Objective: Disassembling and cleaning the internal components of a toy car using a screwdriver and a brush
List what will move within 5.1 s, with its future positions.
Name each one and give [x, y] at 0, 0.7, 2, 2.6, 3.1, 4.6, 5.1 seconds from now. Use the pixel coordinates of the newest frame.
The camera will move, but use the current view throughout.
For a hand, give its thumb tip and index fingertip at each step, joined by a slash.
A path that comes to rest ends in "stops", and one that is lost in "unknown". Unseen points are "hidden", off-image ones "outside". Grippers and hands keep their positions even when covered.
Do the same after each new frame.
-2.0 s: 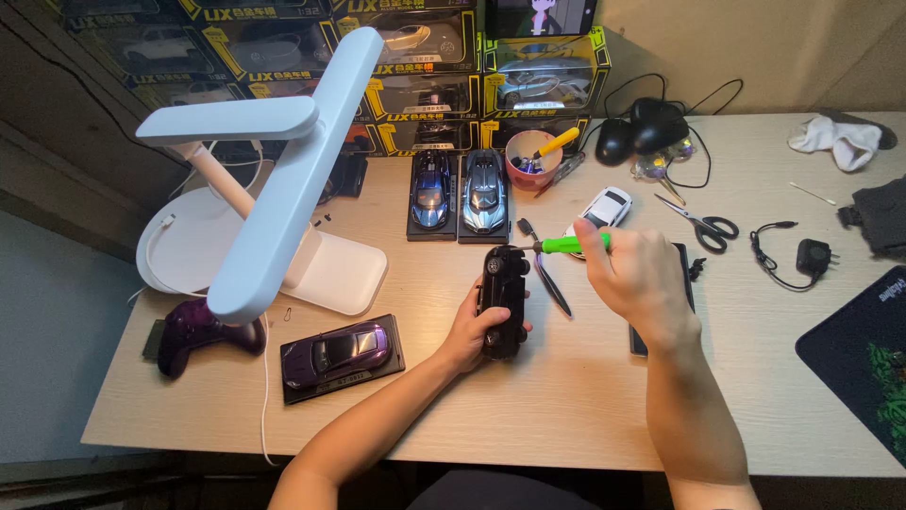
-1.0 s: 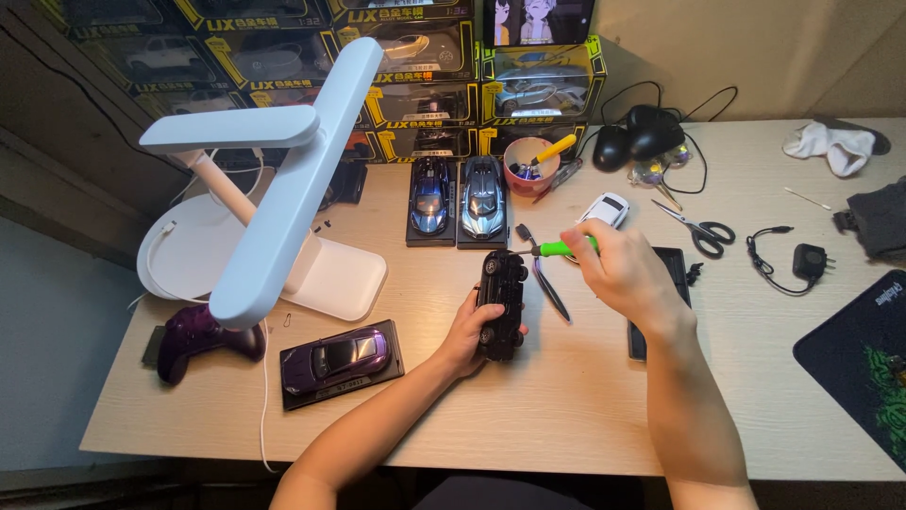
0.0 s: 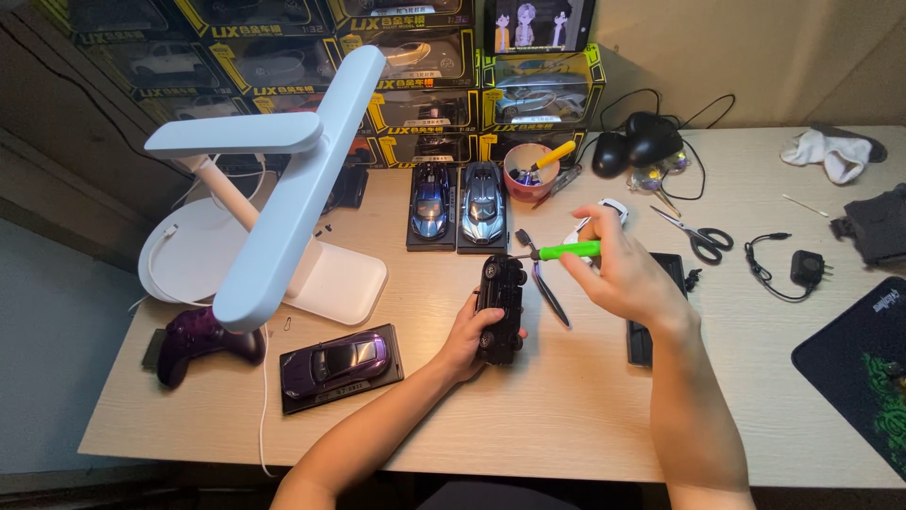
left hand: [503, 312]/[504, 292] [502, 311]/[502, 291] [502, 310]/[503, 294] [504, 313]/[504, 294] [500, 309]/[501, 294] [502, 310]/[504, 297] [481, 292]/[499, 293]
right hand: [571, 258]/[579, 217] [578, 237]/[577, 221] [574, 248]/[572, 219] [572, 237]/[574, 234] [571, 258]/[573, 220] [570, 255]/[578, 223] [578, 236]/[575, 241]

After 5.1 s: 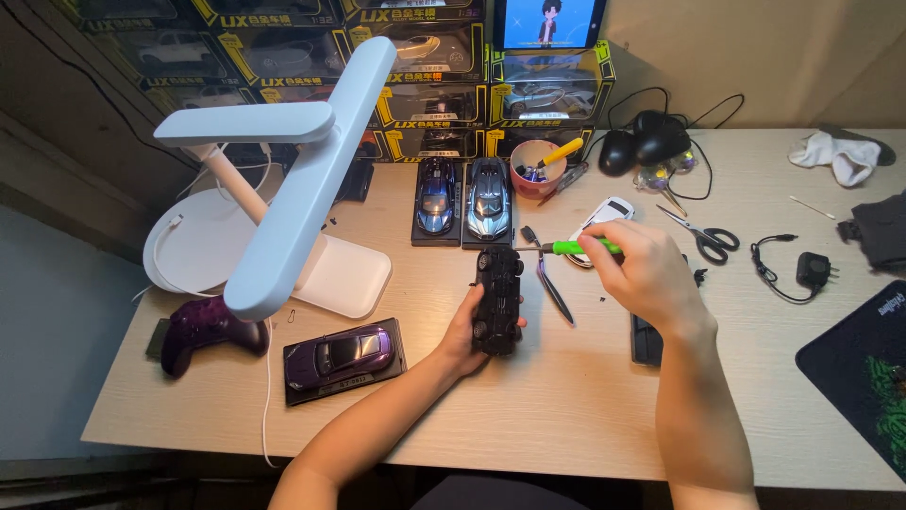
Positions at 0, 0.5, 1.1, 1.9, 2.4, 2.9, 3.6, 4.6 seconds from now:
black toy car: [497, 299] [493, 305] [493, 303] [497, 305] [500, 302] [484, 300] [478, 291] [444, 270]
green-handled screwdriver: [571, 248] [576, 224] [559, 252] [560, 257] [569, 257] [635, 233] [618, 236] [514, 306]
left hand: [485, 289]/[503, 290] [466, 282]/[520, 296] [469, 282]/[520, 294] [482, 289]/[512, 290] [492, 290]/[505, 284] [498, 320]/[489, 273] [460, 267]/[498, 275] [419, 257]/[461, 261]
right hand: [585, 234]/[582, 238] [606, 231]/[606, 221] [576, 243]/[579, 249] [575, 248]/[583, 255] [581, 259]/[577, 249] [652, 239]/[653, 228] [637, 246]/[643, 231] [520, 303]/[517, 296]

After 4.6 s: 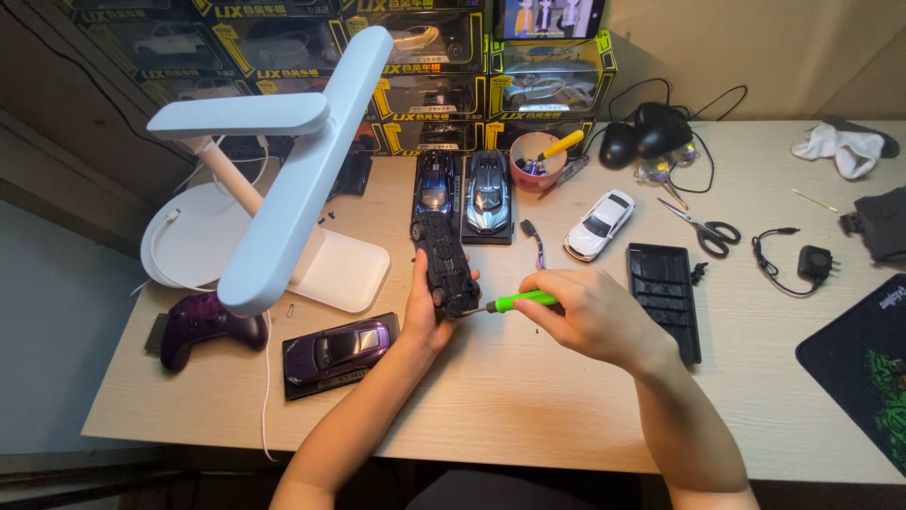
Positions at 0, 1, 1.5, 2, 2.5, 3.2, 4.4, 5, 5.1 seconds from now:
black toy car: [444, 265] [442, 265] [439, 263] [436, 261] [432, 260] [428, 259] stops
green-handled screwdriver: [515, 302] [516, 304] [507, 303] [502, 304] [498, 309] [512, 308] [503, 304] stops
left hand: [419, 252]/[462, 256] [421, 253]/[445, 255] [415, 250]/[448, 255] [414, 247]/[444, 254] [411, 250]/[436, 250] [407, 246]/[433, 246] [400, 245]/[424, 246] stops
right hand: [521, 299]/[518, 292] [521, 301]/[537, 306] [512, 314]/[498, 283] [509, 308]/[517, 308] [510, 312]/[517, 308] [513, 302]/[526, 293] [514, 308]/[510, 265] [512, 301]/[512, 254] [522, 286]/[510, 263]

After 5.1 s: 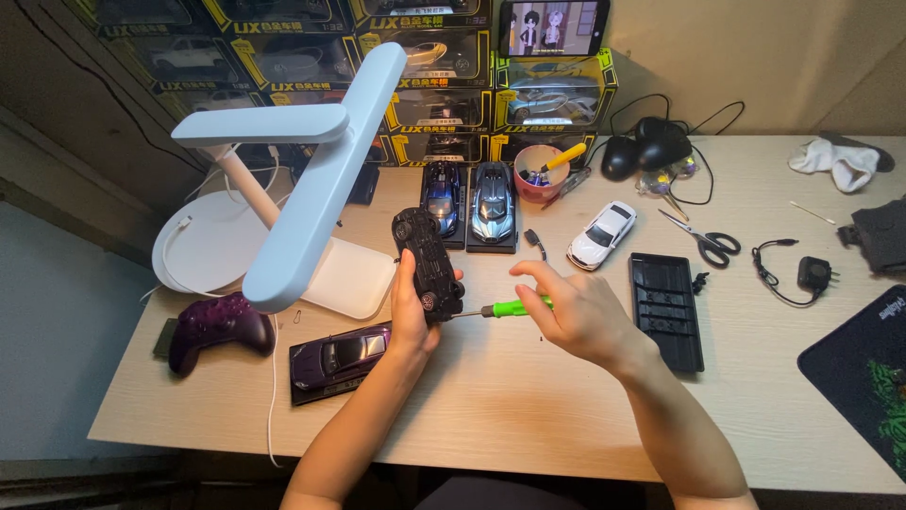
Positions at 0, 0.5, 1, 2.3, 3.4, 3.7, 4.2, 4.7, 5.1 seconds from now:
black toy car: [429, 265] [432, 264] [477, 272] [454, 264] stops
green-handled screwdriver: [508, 309] [511, 307] [592, 269] [516, 306] stops
left hand: [408, 251]/[430, 254] [415, 250]/[433, 255] [491, 283]/[466, 247] [418, 249]/[474, 251] [433, 256]/[466, 259] stops
right hand: [527, 291]/[514, 269] [525, 312]/[513, 278] [600, 280]/[601, 256] [527, 303]/[523, 296] [529, 308]/[527, 299] [529, 323]/[537, 293] [536, 322]/[525, 280] [533, 301]/[523, 275] [537, 317]/[528, 282]

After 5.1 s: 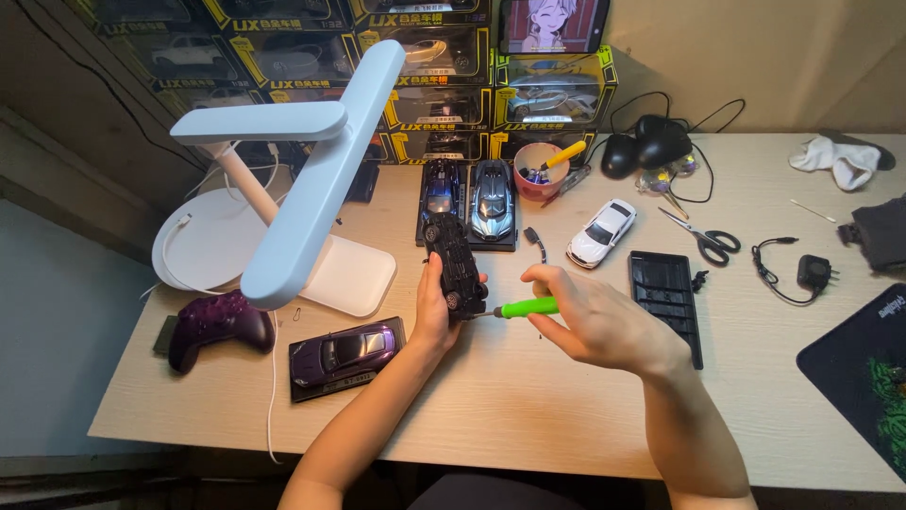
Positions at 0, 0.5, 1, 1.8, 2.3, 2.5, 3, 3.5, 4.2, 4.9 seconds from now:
black toy car: [456, 265] [455, 265] [454, 265] [465, 268] [508, 281] [484, 265] [471, 276] [508, 301] [517, 294] [517, 294]
green-handled screwdriver: [517, 309] [519, 310] [517, 308] [612, 299] [611, 302] [609, 303] [616, 320] [680, 325] [619, 379] hidden
left hand: [433, 253]/[460, 257] [432, 253]/[462, 256] [432, 253]/[458, 256] [469, 265]/[465, 247] [516, 305]/[498, 258] [495, 278]/[473, 241] [482, 282]/[470, 246] [523, 317]/[498, 279] [498, 285]/[479, 260] [471, 327]/[477, 303]
right hand: [536, 315]/[527, 280] [534, 296]/[523, 258] [534, 316]/[523, 260] [618, 296]/[621, 264] [620, 301]/[623, 271] [617, 303]/[619, 273] [609, 321]/[625, 302] [689, 280]/[678, 300] [535, 340]/[537, 335] [548, 334]/[550, 336]

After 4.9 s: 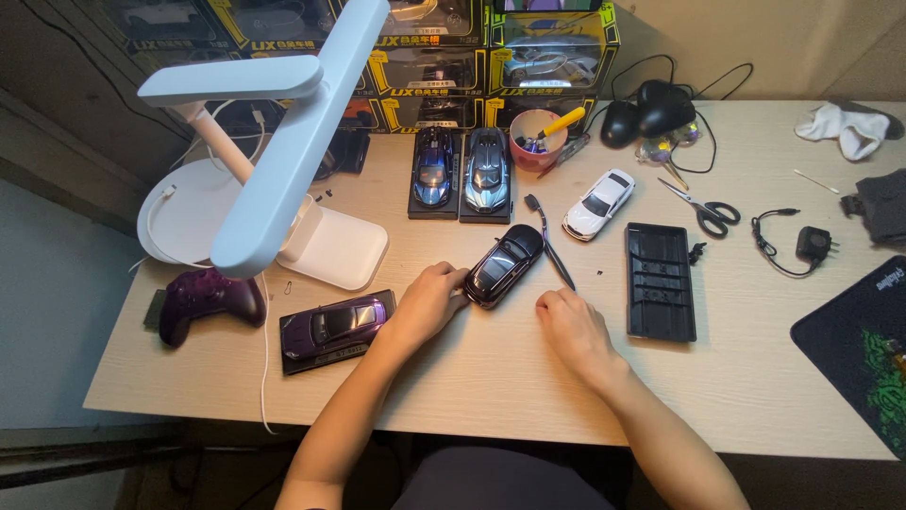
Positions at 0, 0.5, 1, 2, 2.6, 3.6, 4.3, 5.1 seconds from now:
green-handled screwdriver: hidden hidden hidden hidden [662, 289] [735, 340] [769, 373] [762, 368]
left hand: [462, 301]/[469, 277] [456, 296]/[465, 280] [470, 291]/[479, 270] [474, 307]/[483, 291] [583, 297]/[590, 290] [560, 247]/[564, 248] [587, 271]/[591, 274] [589, 269]/[591, 275]
right hand: [540, 309]/[542, 311] [548, 313]/[546, 312] [546, 311]/[548, 310] [555, 276]/[557, 277] [647, 283]/[646, 285] [711, 329]/[706, 332] [750, 364]/[755, 353] [731, 357]/[743, 349]

